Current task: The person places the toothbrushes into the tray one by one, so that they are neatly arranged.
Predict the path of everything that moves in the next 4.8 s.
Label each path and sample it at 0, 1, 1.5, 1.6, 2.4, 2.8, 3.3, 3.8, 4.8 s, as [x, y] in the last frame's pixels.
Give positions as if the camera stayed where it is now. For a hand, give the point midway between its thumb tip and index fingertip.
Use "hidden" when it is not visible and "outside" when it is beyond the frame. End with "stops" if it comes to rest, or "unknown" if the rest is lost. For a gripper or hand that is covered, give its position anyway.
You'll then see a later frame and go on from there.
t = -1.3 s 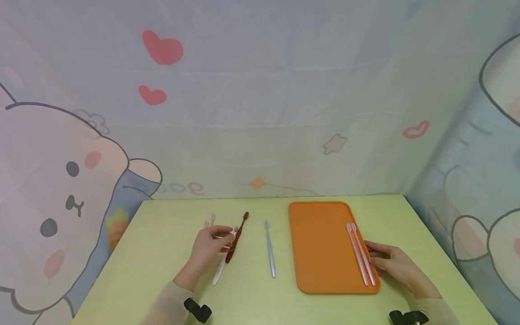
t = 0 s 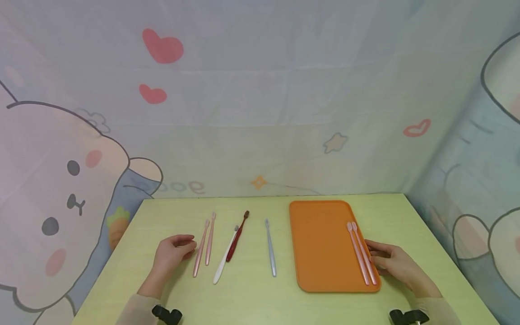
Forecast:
pink toothbrush: [201, 248] [201, 248] [201, 248] [201, 249] [200, 249] [199, 249] [197, 247] [198, 245] [219, 240]
left hand: [197, 236] [203, 239] [204, 242] [204, 242] [203, 244] [202, 242] [201, 240] [202, 237] [220, 232]

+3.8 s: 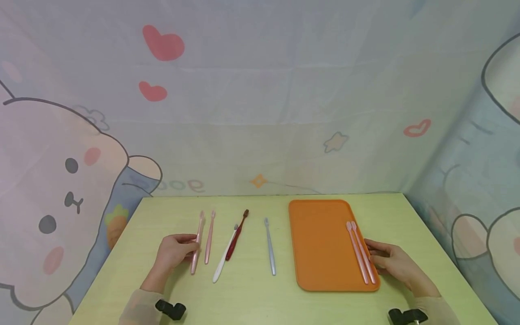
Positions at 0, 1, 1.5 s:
pink toothbrush: [197, 244] [218, 239] [239, 237]
left hand: [201, 236] [220, 231] [240, 229]

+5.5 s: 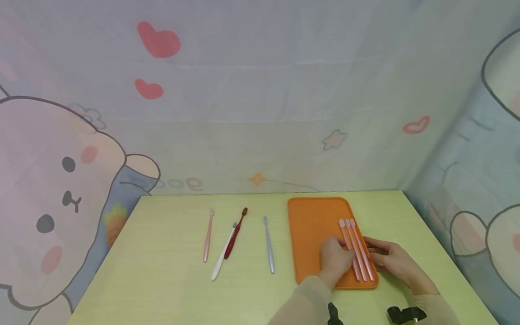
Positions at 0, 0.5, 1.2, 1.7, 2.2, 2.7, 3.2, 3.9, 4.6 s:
left hand: [343, 244] [343, 244] [343, 243] [342, 242] [338, 240] [329, 236] [314, 228] [282, 224] [235, 225]

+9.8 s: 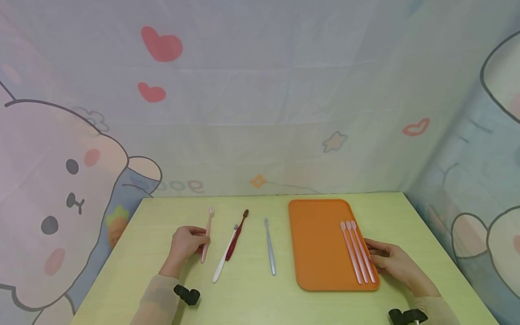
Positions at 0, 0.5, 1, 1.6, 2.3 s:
pink toothbrush: [207, 236] [209, 234] [214, 233] [224, 232] [241, 231]
left hand: [210, 231] [212, 229] [216, 227] [225, 227] [242, 226]

